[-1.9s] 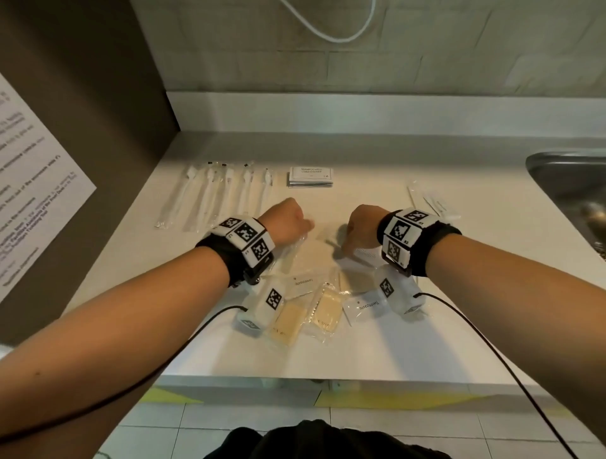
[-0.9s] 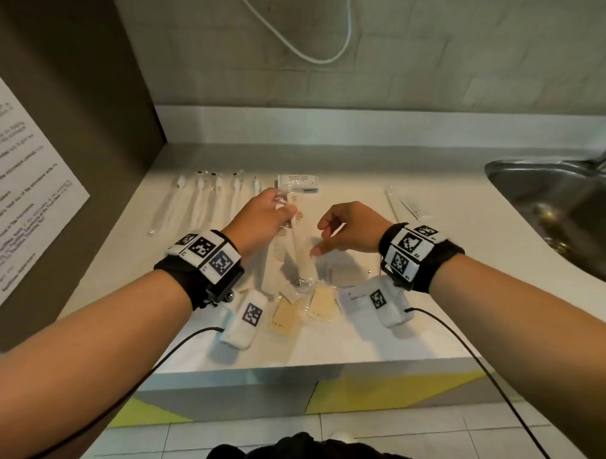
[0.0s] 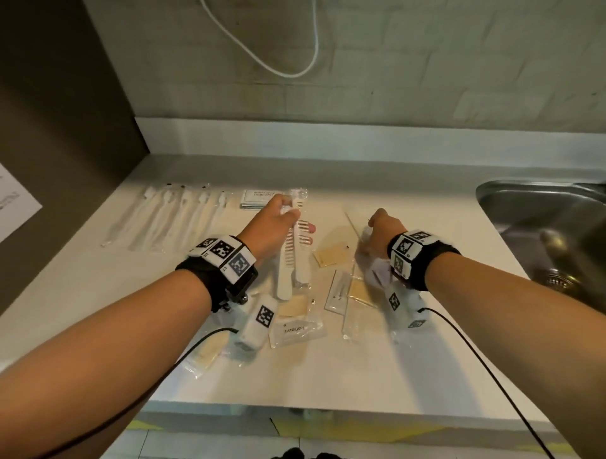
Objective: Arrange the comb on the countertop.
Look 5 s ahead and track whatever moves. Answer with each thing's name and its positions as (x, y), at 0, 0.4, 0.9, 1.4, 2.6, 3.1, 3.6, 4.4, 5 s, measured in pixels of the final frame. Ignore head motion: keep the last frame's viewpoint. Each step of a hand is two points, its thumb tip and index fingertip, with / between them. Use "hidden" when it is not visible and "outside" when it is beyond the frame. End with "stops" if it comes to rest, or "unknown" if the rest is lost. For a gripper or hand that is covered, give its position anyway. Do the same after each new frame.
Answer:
white comb in clear wrapper: (286, 256) (303, 254) (328, 255) (345, 235) (327, 248) (329, 243) (390, 219) (343, 205) (242, 209)
white comb in clear wrapper: (358, 227) (349, 226) (340, 235) hidden hidden hidden hidden hidden hidden
white comb in clear wrapper: (351, 308) (351, 308) (351, 308) (351, 308) (367, 310) (393, 215) (447, 222) (412, 214) (275, 210)
white comb in clear wrapper: hidden (394, 323) (393, 316) (392, 309) (379, 258) (418, 181) (466, 190) (425, 178) (300, 186)
left hand: (300, 208)/(301, 203) (312, 219)/(309, 214) (338, 196)/(339, 204) (360, 248)/(346, 240) (328, 275)/(324, 247) (337, 270)/(333, 256) (390, 238)/(387, 226) (365, 229)/(346, 213) (248, 191)/(250, 191)
right hand: (362, 249)/(375, 226) (359, 237)/(362, 219) (349, 258)/(344, 223) (384, 277)/(406, 265) (361, 292)/(374, 265) (382, 190)/(391, 190) (442, 189)/(440, 199) (396, 182)/(402, 191) (284, 197)/(291, 203)

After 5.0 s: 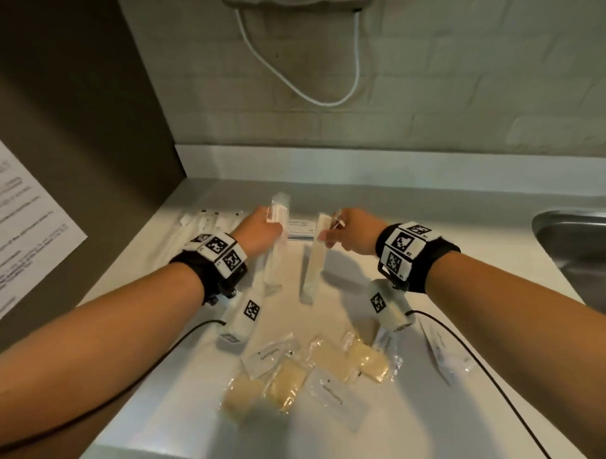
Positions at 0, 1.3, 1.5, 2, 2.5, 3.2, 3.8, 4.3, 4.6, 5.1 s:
white comb in clear wrapper: (276, 244) (296, 252) (312, 255) (336, 287) (286, 259) (266, 284) stops
white comb in clear wrapper: (314, 258) (352, 262) (362, 273) (375, 295) (314, 259) stops
white comb in clear wrapper: (338, 223) hidden hidden (387, 262) (376, 261) (362, 261) stops
left hand: (282, 226)/(284, 224) (312, 233)/(298, 222) (333, 241)/(315, 227) (359, 266)/(336, 254) (298, 223)/(297, 231) (274, 261)/(272, 244) (254, 311)/(260, 280) (263, 310)/(266, 275) stops
right hand: (320, 234)/(327, 239) (350, 246)/(353, 237) (364, 252)/(372, 241) (369, 273)/(379, 260) (332, 255)/(332, 245) (298, 300)/(288, 288) (271, 305)/(278, 284) (274, 308)/(283, 283) (275, 309)/(283, 282) (275, 302)/(284, 275)

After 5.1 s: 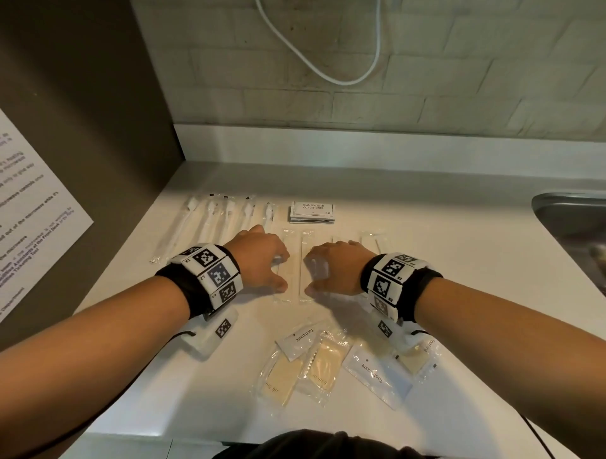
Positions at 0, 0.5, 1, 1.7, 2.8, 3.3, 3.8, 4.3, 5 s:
white comb in clear wrapper: (286, 265) (289, 239) (289, 239) (289, 239) (289, 239) (289, 239) hidden hidden (289, 264)
white comb in clear wrapper: (339, 239) (367, 268) (356, 271) (351, 270) (355, 268) (355, 267) (358, 268) (352, 265) (352, 265)
white comb in clear wrapper: (373, 243) (373, 243) (373, 243) (373, 243) (369, 268) (365, 265) (369, 264) (367, 244) (367, 244)
left hand: (293, 290)/(288, 259) (352, 284)/(347, 261) (347, 287)/(342, 254) (342, 289)/(336, 255) (362, 290)/(356, 257) (360, 290)/(354, 258) (332, 265)/(324, 240) (339, 291)/(332, 258) (314, 273)/(308, 246)
right hand: (303, 285)/(306, 259) (365, 284)/(363, 262) (355, 287)/(349, 261) (354, 288)/(347, 261) (381, 291)/(375, 260) (375, 292)/(369, 264) (365, 277)/(361, 248) (355, 288)/(349, 261) (347, 282)/(341, 251)

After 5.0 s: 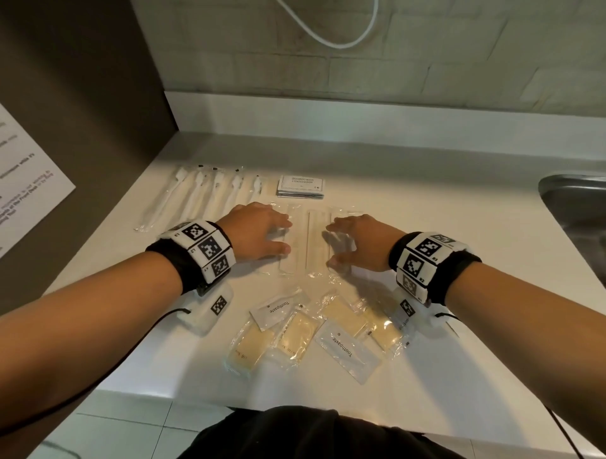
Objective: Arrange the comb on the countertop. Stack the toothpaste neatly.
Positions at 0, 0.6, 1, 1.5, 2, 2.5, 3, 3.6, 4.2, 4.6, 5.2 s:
white comb in clear wrapper: (272, 237) (272, 211) (270, 237) (271, 236) stops
white comb in clear wrapper: (317, 241) (316, 226) stops
white comb in clear wrapper: (338, 241) (338, 223) stops
white toothpaste sachet: (278, 309) (278, 309) (278, 309) (278, 309) (278, 309) (278, 309) (281, 296) (262, 258) (254, 278) (297, 287) hidden
white toothpaste sachet: (347, 351) (347, 351) (347, 351) (347, 351) (347, 351) (347, 351) (331, 332) (304, 275) (284, 289) (312, 286) (344, 290)
left hand: (294, 246)/(292, 219) (292, 265)/(294, 233) (273, 253)/(275, 225) (272, 250)/(273, 224) (272, 249)/(272, 223) (278, 249)/(277, 228) (283, 316)/(264, 296) (271, 275)/(268, 264) (252, 269)/(262, 280) (298, 264)/(312, 274) (347, 277)/(351, 279)
right hand: (327, 257)/(325, 226) (305, 268)/(310, 251) (285, 263)/(288, 239) (283, 263)/(288, 245) (283, 263)/(287, 242) (310, 275)/(309, 253) (338, 358)/(341, 330) (307, 287)/(315, 291) (297, 282)/(295, 277) (322, 276)/(321, 271) (374, 289)/(377, 282)

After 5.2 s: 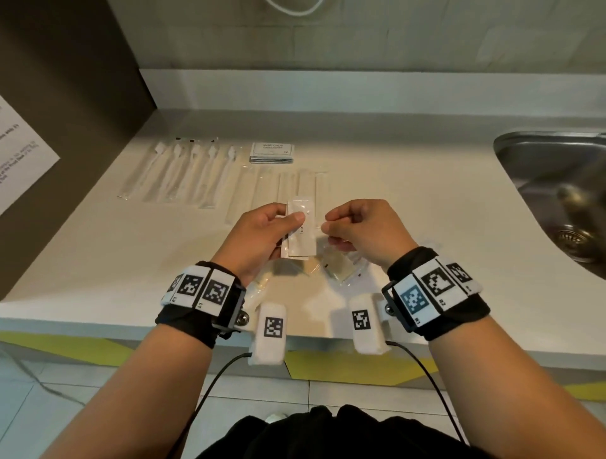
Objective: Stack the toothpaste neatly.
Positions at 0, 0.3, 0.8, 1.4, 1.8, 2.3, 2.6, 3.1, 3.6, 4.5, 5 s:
white toothpaste sachet: hidden hidden hidden (331, 223) (309, 185) (300, 191) (292, 192) (280, 185) (280, 205) hidden hidden
white toothpaste sachet: (300, 228) (295, 214) (326, 225) hidden hidden hidden hidden hidden hidden hidden hidden
white toothpaste sachet: (394, 230) (395, 229) (356, 255) (370, 217) (342, 217) (331, 230) (320, 230) hidden hidden hidden hidden
white toothpaste sachet: (378, 256) (378, 256) (378, 256) (378, 256) (381, 246) (358, 227) (346, 220) (317, 193) (332, 206) (313, 229) (306, 227)
white toothpaste sachet: hidden hidden hidden (365, 271) (365, 271) (365, 271) (365, 271) (365, 271) (365, 271) (366, 274) (372, 216)
left hand: (301, 215)/(305, 217) (297, 200)/(303, 205) (333, 220)/(333, 224) (343, 253)/(332, 225) (337, 198)/(324, 188) (326, 208)/(316, 196) (309, 208)/(304, 200) (293, 186)/(292, 181) (290, 184)/(294, 192) (322, 199)/(327, 217) (313, 205)/(320, 223)
right hand: (325, 224)/(328, 220) (389, 236)/(408, 223) (355, 262)/(360, 242) (379, 231)/(376, 216) (393, 237)/(377, 227) (357, 212)/(353, 204) (350, 205)/(347, 181) (336, 201)/(344, 193) (345, 203)/(350, 184) (360, 263)/(368, 227) (370, 225)/(373, 203)

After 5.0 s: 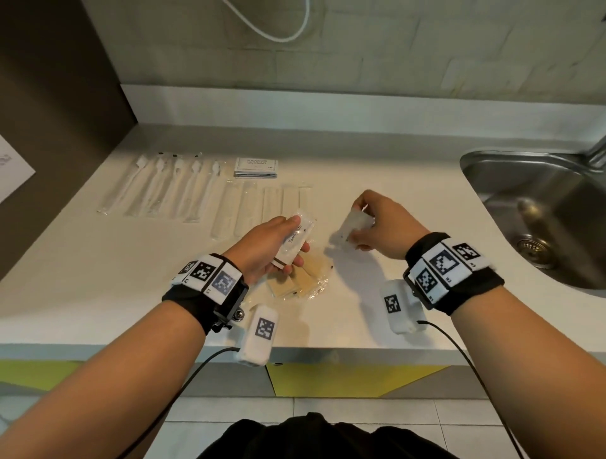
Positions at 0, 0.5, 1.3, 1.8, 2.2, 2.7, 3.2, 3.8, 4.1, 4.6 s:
white toothpaste sachet: (294, 238) (274, 251) hidden hidden hidden hidden hidden hidden hidden hidden
white toothpaste sachet: (354, 227) (298, 240) (375, 256) (387, 279) (393, 286) (383, 287) (382, 285) (378, 212) (367, 200) (360, 204)
left hand: (298, 217)/(305, 234) (283, 194)/(302, 221) (377, 272)/(372, 255) (376, 288)/(378, 273) (371, 292)/(376, 286) (371, 290)/(367, 277) (371, 286)/(370, 278) (362, 214)/(357, 206) (356, 201)/(351, 196) (350, 201)/(344, 195)
right hand: (352, 235)/(354, 215) (302, 229)/(292, 225) (384, 276)/(382, 256) (393, 288)/(395, 287) (391, 289)/(400, 298) (392, 291)/(388, 282) (392, 291)/(389, 286) (384, 218)/(387, 209) (372, 206)/(378, 197) (367, 208)/(372, 198)

